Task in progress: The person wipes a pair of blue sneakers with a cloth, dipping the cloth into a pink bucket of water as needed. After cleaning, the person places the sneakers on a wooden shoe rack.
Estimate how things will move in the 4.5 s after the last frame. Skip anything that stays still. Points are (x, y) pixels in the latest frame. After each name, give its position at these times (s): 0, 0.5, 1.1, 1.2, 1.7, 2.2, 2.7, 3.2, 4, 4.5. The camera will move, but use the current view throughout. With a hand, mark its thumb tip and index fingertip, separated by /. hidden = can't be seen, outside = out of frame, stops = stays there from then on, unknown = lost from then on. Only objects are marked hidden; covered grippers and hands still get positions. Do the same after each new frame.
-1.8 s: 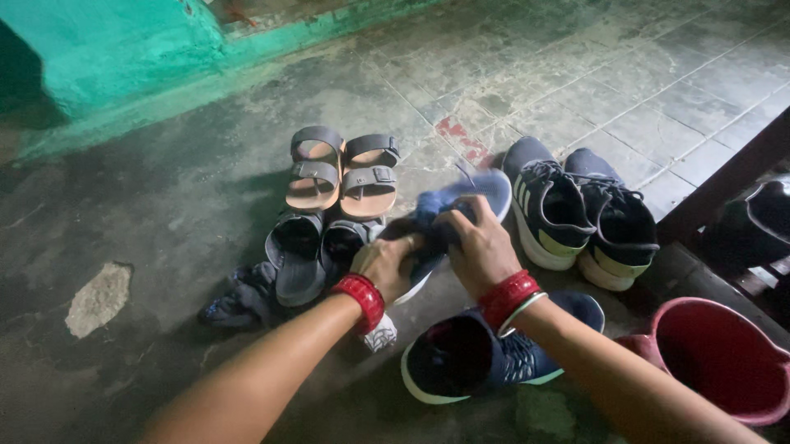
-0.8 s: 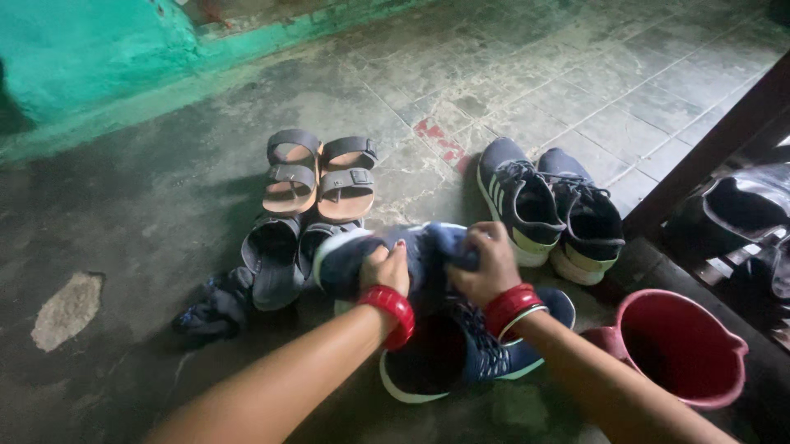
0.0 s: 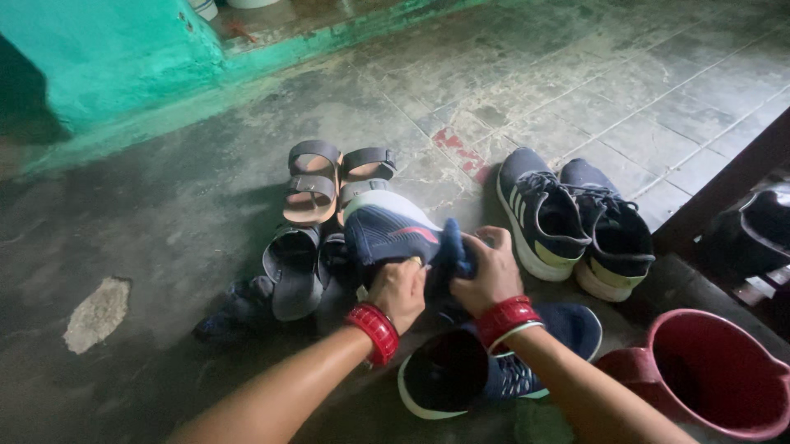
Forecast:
navy knit sneaker with white sole and red logo: (397, 244) (408, 238) (428, 229) (434, 225) (439, 236) (418, 234) (409, 254) (428, 217) (446, 226) (444, 243)
blue cleaning cloth: (453, 253) (461, 242) (491, 254) (488, 233) (492, 254) (470, 244) (475, 283) (542, 212) (446, 240) (434, 240)
left hand: (419, 271)/(417, 277) (437, 261)/(440, 262) (449, 262)/(451, 267) (451, 264)/(459, 264) (454, 276)/(464, 274) (443, 294)/(441, 272) (417, 258)/(400, 245) (403, 217)/(396, 214) (397, 214)/(406, 223) (403, 224)/(416, 237)
right hand: (459, 282)/(460, 237) (478, 242)/(470, 217) (500, 259)/(495, 234) (500, 236)/(495, 205) (500, 273)/(503, 228) (481, 268)/(481, 229) (494, 297)/(483, 262) (533, 224)/(548, 200) (461, 262)/(428, 227) (443, 287)/(421, 251)

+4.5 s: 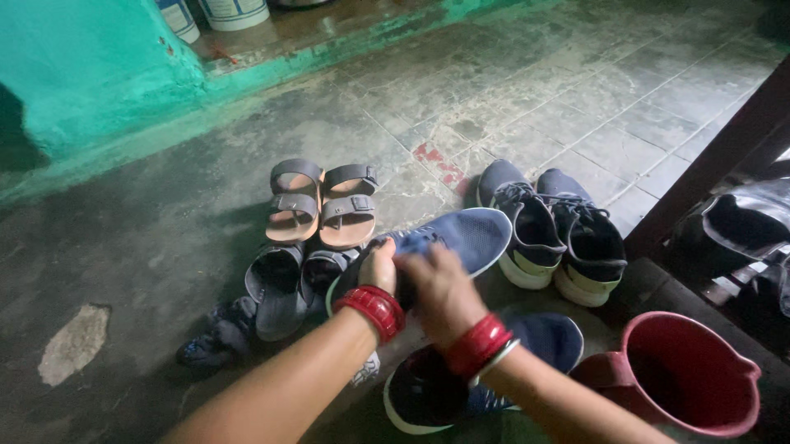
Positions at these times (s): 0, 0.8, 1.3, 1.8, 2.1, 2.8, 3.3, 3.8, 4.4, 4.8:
navy knit sneaker with white sole and red logo: (426, 253) (425, 277) (421, 276) (425, 265) (404, 269) (378, 272) (356, 268) (342, 265) (368, 262) (414, 254)
blue cleaning cloth: (413, 250) (403, 272) (498, 265) (500, 233) (502, 202) (422, 259) (409, 255) (414, 273) (444, 261) (418, 223)
left hand: (386, 236)/(399, 248) (424, 295)/(423, 290) (414, 270)/(416, 271) (382, 310)/(377, 296) (406, 238)/(410, 239) (370, 217)/(382, 222) (353, 215)/(357, 227) (334, 234)/(319, 223) (365, 246)/(344, 228) (407, 237)/(391, 225)
right hand: (423, 296)/(401, 262) (420, 302)/(397, 281) (510, 267)/(521, 223) (503, 216)/(520, 226) (509, 171)/(512, 169) (407, 242)/(400, 234) (385, 267)/(388, 234) (416, 270)/(419, 262) (455, 256)/(458, 254) (420, 246)/(421, 227)

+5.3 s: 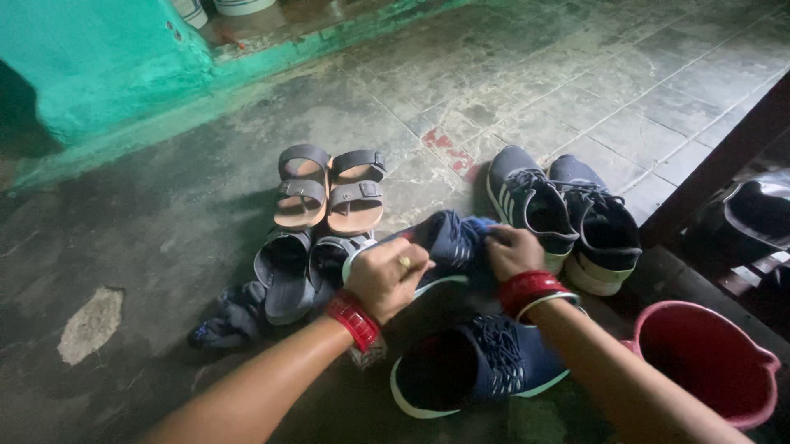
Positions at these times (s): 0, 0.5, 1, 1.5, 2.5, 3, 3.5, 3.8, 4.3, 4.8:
navy knit sneaker with white sole and red logo: (426, 253) (425, 298) (444, 290) (419, 313) (440, 295) (418, 263) (487, 289) (434, 242) (482, 258) (421, 242)
blue cleaning cloth: (481, 244) (478, 252) (491, 232) (482, 255) (464, 210) (449, 203) (520, 151) (469, 174) (533, 170) (432, 177)
left hand: (428, 264)/(421, 264) (407, 271)/(388, 269) (451, 303)/(417, 272) (438, 305)/(405, 297) (420, 267)/(438, 269) (418, 201)/(428, 191) (466, 251)/(456, 210) (437, 181)/(430, 153) (480, 250)/(456, 184) (421, 181)/(430, 155)
right hand: (491, 241)/(487, 231) (495, 228)/(498, 218) (511, 205)/(513, 200) (493, 220)/(493, 236) (474, 224)/(479, 195) (442, 232)/(445, 211) (532, 140)/(519, 147) (475, 207)/(467, 176) (528, 170)/(515, 176) (460, 219)/(456, 156)

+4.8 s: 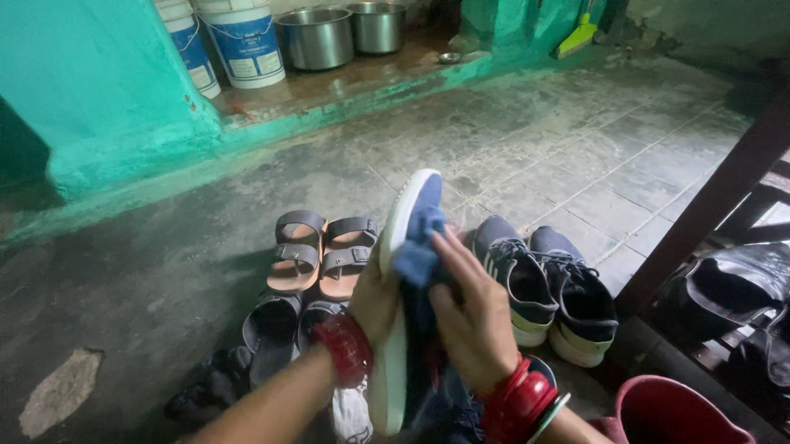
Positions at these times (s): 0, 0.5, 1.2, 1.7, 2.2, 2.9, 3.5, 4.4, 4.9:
navy knit sneaker with white sole and red logo: (410, 308) (461, 338) (436, 337) (391, 277) (412, 328) (422, 334) (404, 335) (419, 339) (446, 339)
blue cleaning cloth: (420, 250) (506, 208) (457, 214) (449, 263) (502, 167) (456, 270) (429, 273) (433, 296) (482, 248)
left hand: (410, 253)/(419, 228) (468, 342)/(443, 275) (444, 299)/(436, 252) (345, 219)/(391, 232) (376, 273)/(412, 284) (391, 271)/(427, 281) (363, 265)/(396, 268) (403, 287)/(431, 292) (433, 283)/(451, 283)
right hand: (445, 288)/(441, 233) (516, 204)/(515, 192) (473, 223)/(466, 191) (462, 307)/(449, 271) (512, 162)/(503, 148) (444, 250)/(472, 213) (458, 218)/(420, 206) (443, 254)/(430, 264) (498, 208)/(483, 221)

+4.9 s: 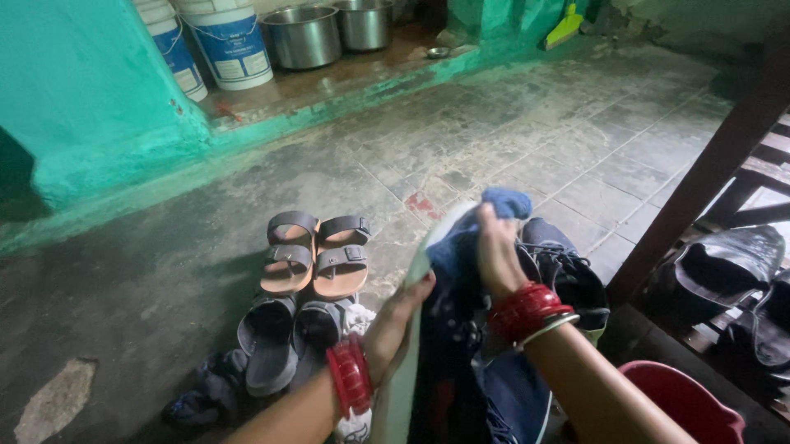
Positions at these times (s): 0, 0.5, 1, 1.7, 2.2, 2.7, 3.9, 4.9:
navy knit sneaker with white sole and red logo: (438, 333) (380, 287) (389, 273) (415, 310) (371, 254) (345, 233) (400, 308) (365, 279)
blue cleaning cloth: (472, 241) (378, 265) (375, 282) (385, 224) (357, 256) (361, 283) (479, 240) (433, 306)
left hand: (422, 278)/(442, 277) (360, 227)/(383, 241) (357, 220)/(406, 248) (367, 250)/(403, 243) (308, 221)/(343, 221) (251, 226)/(276, 248) (370, 246)/(400, 259) (338, 234)/(362, 245)
right hand: (486, 200)/(472, 214) (387, 318)/(376, 294) (388, 323)/(379, 277) (384, 251)/(390, 226) (370, 308)/(372, 281) (411, 327)/(399, 284) (486, 211)/(497, 197) (441, 296)/(429, 291)

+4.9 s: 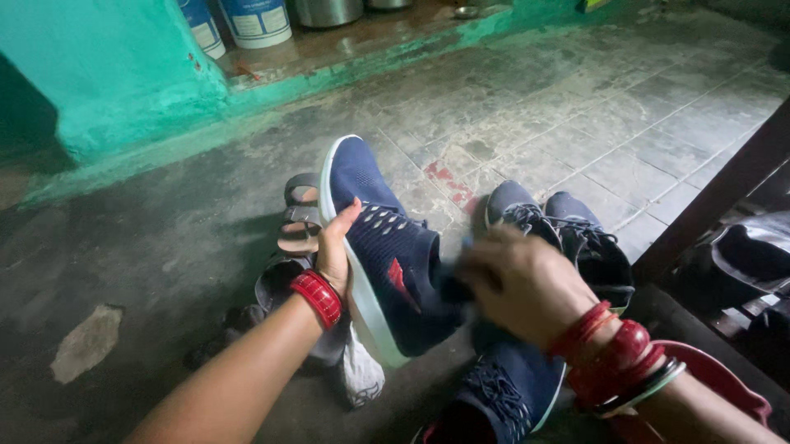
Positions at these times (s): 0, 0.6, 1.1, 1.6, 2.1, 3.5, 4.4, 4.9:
navy knit sneaker with white sole and red logo: (383, 253) (347, 242) (385, 237) (386, 273) (391, 241) (385, 215) (382, 227) (412, 267)
blue cleaning cloth: (454, 284) (478, 273) (406, 263) (504, 242) (436, 240) (430, 244) (420, 281) (497, 269)
left hand: (356, 206)/(380, 218) (317, 214)/(337, 214) (359, 198)/(376, 215) (369, 227)/(388, 237) (363, 193)/(388, 211) (387, 210)/(405, 217) (371, 208)/(395, 220) (380, 226)/(412, 241)
right hand: (464, 273)/(451, 268) (495, 286)/(477, 244) (429, 298)/(396, 270) (527, 215)/(506, 202) (444, 269)/(428, 240) (424, 279)/(410, 249) (413, 316)/(396, 283) (502, 238)/(491, 237)

